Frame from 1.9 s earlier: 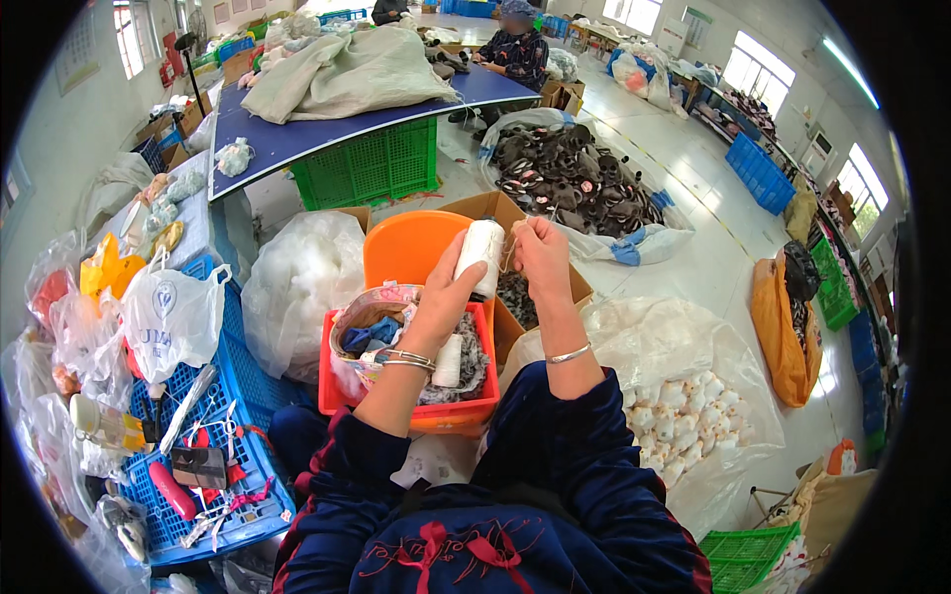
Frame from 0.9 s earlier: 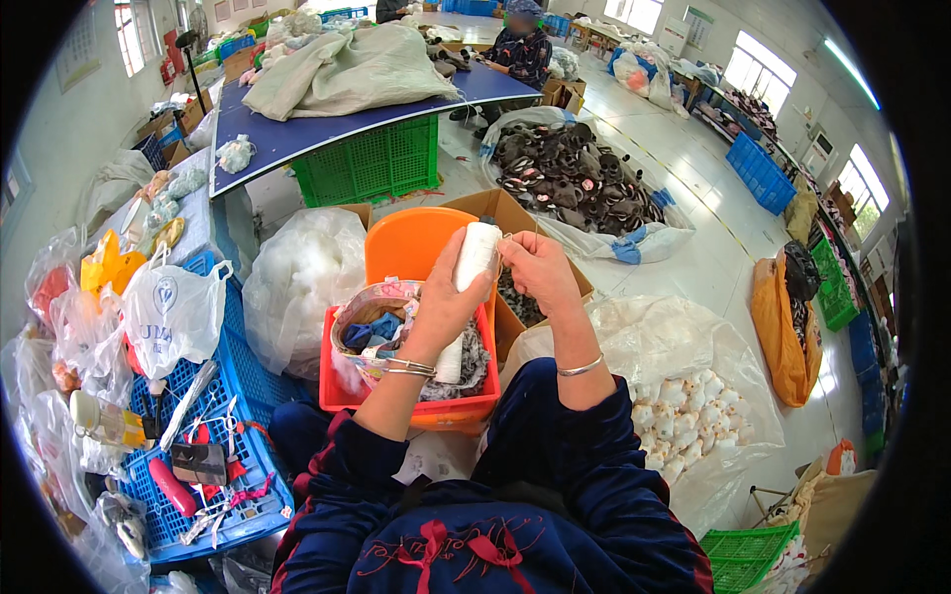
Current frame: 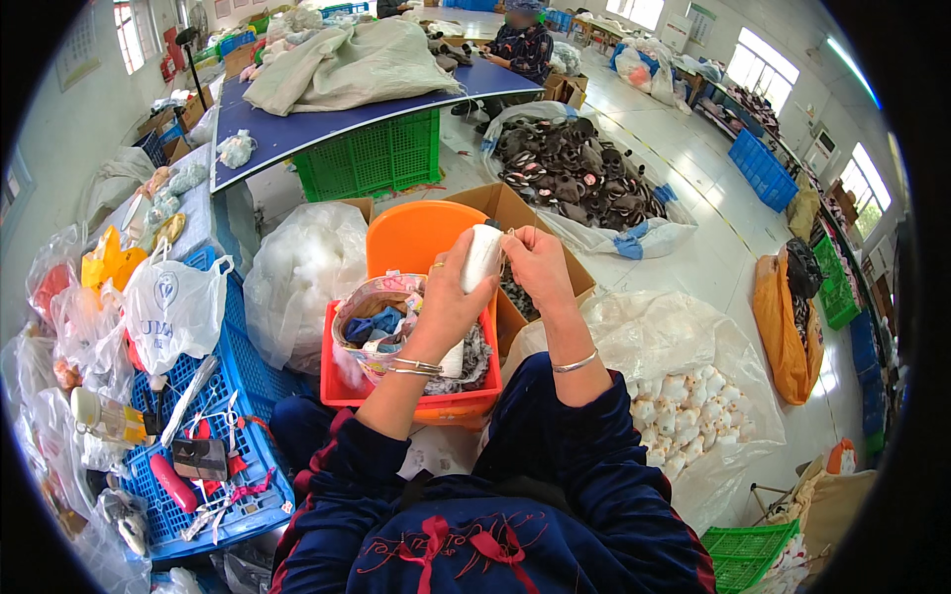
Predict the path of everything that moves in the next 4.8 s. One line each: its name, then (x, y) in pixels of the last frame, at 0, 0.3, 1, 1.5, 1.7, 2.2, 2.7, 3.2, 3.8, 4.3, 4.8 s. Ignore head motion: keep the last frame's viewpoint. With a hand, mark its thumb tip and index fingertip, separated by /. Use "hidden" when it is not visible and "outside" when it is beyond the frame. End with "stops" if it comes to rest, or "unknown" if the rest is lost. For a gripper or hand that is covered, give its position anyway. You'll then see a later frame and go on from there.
large white thread spool: (481, 258) (479, 260) (478, 256) (469, 263) (468, 266) (389, 220) (254, 177) (214, 179) (322, 218) (398, 329) (403, 380)
left hand: (492, 279)/(466, 231) (489, 283)/(464, 235) (482, 282)/(460, 231) (477, 288)/(456, 240) (476, 290)/(454, 242) (400, 248)/(367, 199) (243, 192)/(239, 156) (170, 171)/(170, 136) (287, 230)/(286, 190) (390, 347)/(394, 321) (413, 350)/(404, 352)
right hand: (502, 238)/(504, 252) (504, 239)/(505, 255) (495, 238)/(497, 251) (488, 245)/(492, 259) (484, 248)/(488, 261) (504, 237)/(494, 224) (447, 280)/(457, 290) (423, 323)/(420, 288) (510, 336)/(501, 366) (483, 373)/(501, 371) (481, 390)/(493, 387)

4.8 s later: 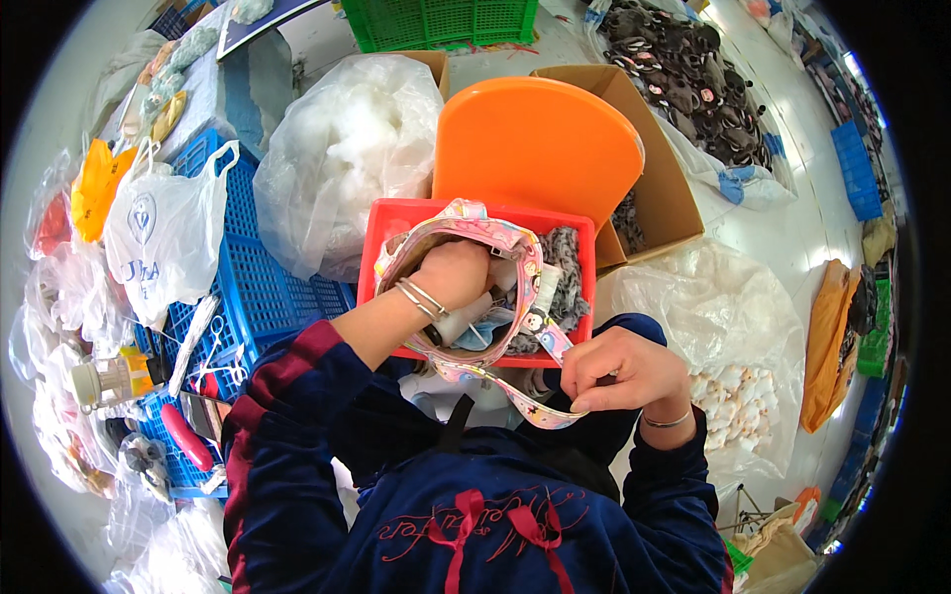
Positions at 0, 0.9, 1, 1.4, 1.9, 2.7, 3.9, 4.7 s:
white thread spool: (547, 288) (548, 305) (563, 289) (523, 212) (472, 288) (473, 307) (481, 405) (473, 404)
brass-handled awl: hidden hidden hidden hidden hidden (519, 278) (553, 385) (546, 384)
blue cloth: (441, 271) (441, 271) (441, 271) (441, 271) (441, 271) (441, 271) hidden (453, 300)
left hand: (483, 278)/(469, 276) (488, 326)/(487, 311) (480, 339)/(483, 324) (512, 293)/(455, 214) (490, 320)/(459, 267) (488, 338)/(464, 279) (497, 436)/(496, 374) (492, 435)/(491, 371)
right hand: (578, 412)/(592, 405) (546, 286)/(556, 278) (580, 267)/(586, 261) (569, 192)/(569, 177) (543, 239)/(532, 229) (527, 286)/(525, 277) (424, 301)/(419, 282) (464, 303)/(455, 288)

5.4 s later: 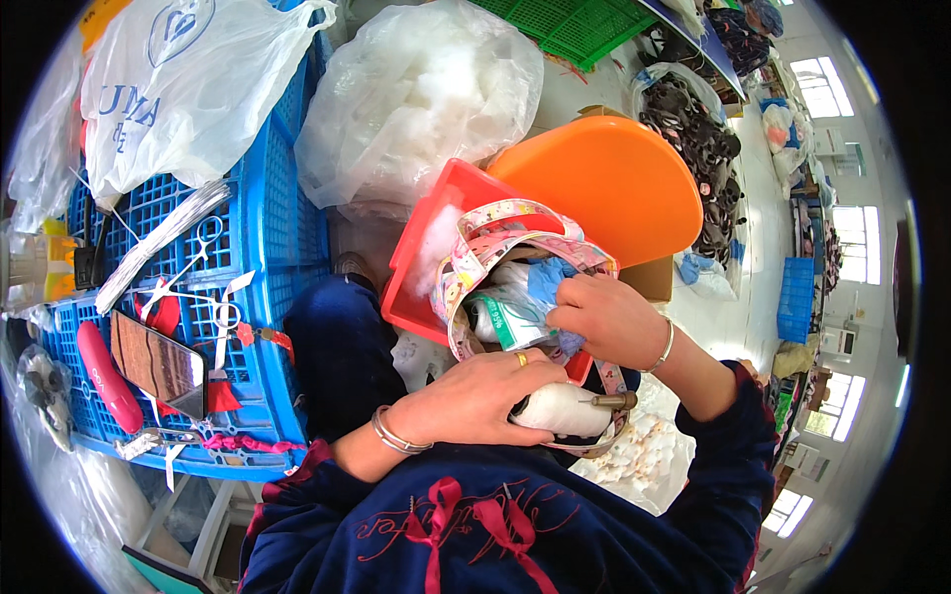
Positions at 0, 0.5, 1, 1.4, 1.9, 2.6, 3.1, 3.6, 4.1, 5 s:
white thread spool: (562, 410) (524, 290) (524, 283) hidden hidden hidden hidden hidden hidden hidden
pink cartoon-print bag: (520, 294) (541, 307) (516, 287) (514, 277) (506, 275) (512, 265) (509, 256) (504, 247) (522, 262) (588, 212)
brass-handled awl: (612, 401) (559, 231) (535, 257) hidden hidden hidden hidden hidden hidden hidden
blue cloth: (551, 282) (545, 323) (541, 326) (540, 276) (501, 278) hidden hidden hidden hidden hidden
left hand: (546, 438)/(564, 382) (520, 333)/(491, 271) (492, 285)/(494, 264) (524, 265)/(523, 239) (505, 314)/(493, 293) (513, 327)/(504, 305) (509, 303)/(506, 285) (529, 243)/(530, 230) (511, 350)/(514, 292) (624, 204)/(578, 175)
right hand: (581, 331)/(561, 325) (572, 354)/(561, 351) (567, 357)/(549, 329) (584, 293)/(585, 278) (572, 295)/(575, 292) (540, 275)/(545, 275) (537, 267)/(532, 254) (546, 257)/(539, 231) (644, 270)/(633, 265) (594, 300)/(584, 304)

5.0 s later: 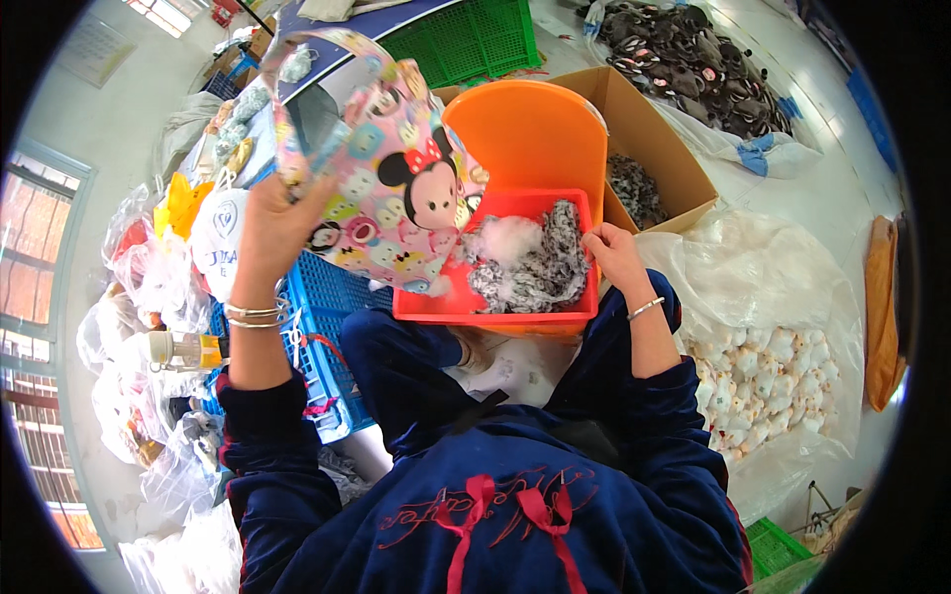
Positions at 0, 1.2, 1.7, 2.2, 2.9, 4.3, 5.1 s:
pink cartoon-print bag: (389, 186) (111, 465) (181, 467) (192, 448) (190, 430) stops
left hand: (334, 181)/(329, 186) (60, 424)/(40, 408) (161, 448)/(160, 460) (179, 450)/(184, 455) (164, 446)/(150, 445) outside outside
right hand: (585, 237)/(584, 246) (560, 251)/(559, 243) (605, 222)/(606, 224) (601, 237)/(604, 239) (280, 526)/(286, 482) (630, 280)/(633, 279) (633, 282)/(635, 279)

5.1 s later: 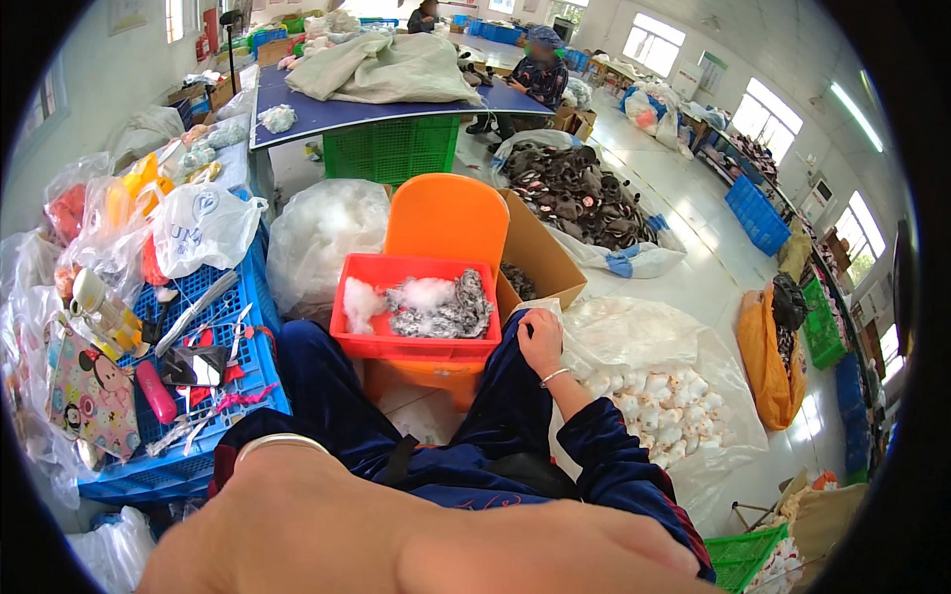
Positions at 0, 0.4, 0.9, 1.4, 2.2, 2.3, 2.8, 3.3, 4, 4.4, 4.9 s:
left hand: (516, 589)/(546, 556) (532, 585)/(578, 546) outside/(601, 565) (607, 491)/(518, 492) outside unknown
right hand: (523, 325)/(525, 323) (522, 324)/(523, 322) (530, 323)/(532, 323) (529, 317)/(530, 315) (529, 324)/(530, 324) (526, 325)/(527, 323) (524, 324)/(525, 324) (514, 325)/(517, 319) (554, 339)/(559, 344) (542, 333)/(546, 340) (541, 334)/(546, 340)

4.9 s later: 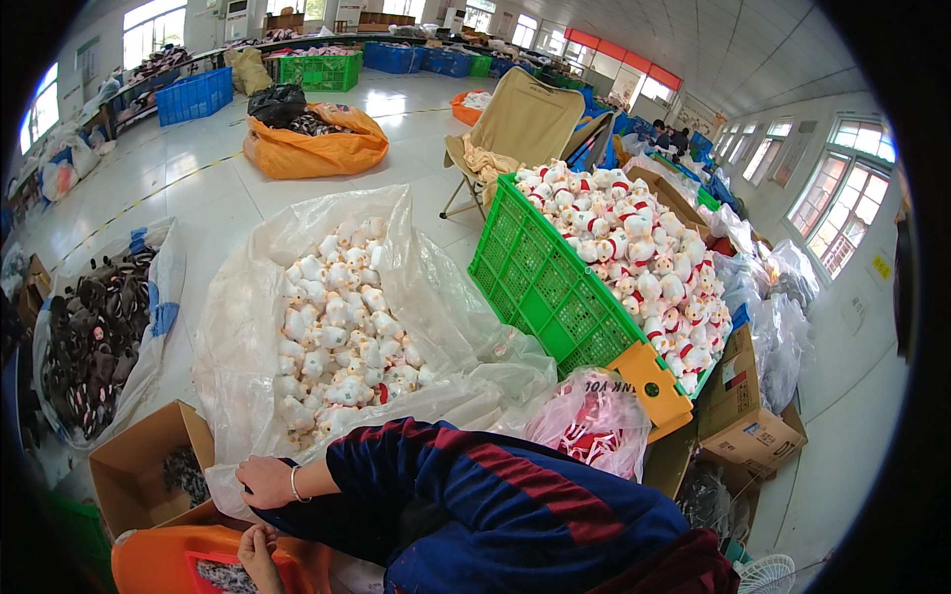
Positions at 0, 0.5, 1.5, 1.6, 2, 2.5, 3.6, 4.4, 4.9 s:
left hand: (259, 531)/(264, 526) (261, 534)/(264, 528) (262, 535)/(268, 528) (262, 533)/(267, 527) (274, 529)/(280, 523) (276, 529)/(278, 520) outside/(437, 588) outside unknown
right hand: (248, 493)/(251, 483) (247, 495)/(251, 484) (249, 494)/(252, 484) (248, 493)/(251, 483) (258, 490)/(264, 481) (251, 503)/(248, 496) (246, 518)/(242, 513) (245, 487)/(235, 481) (232, 474)/(222, 466)

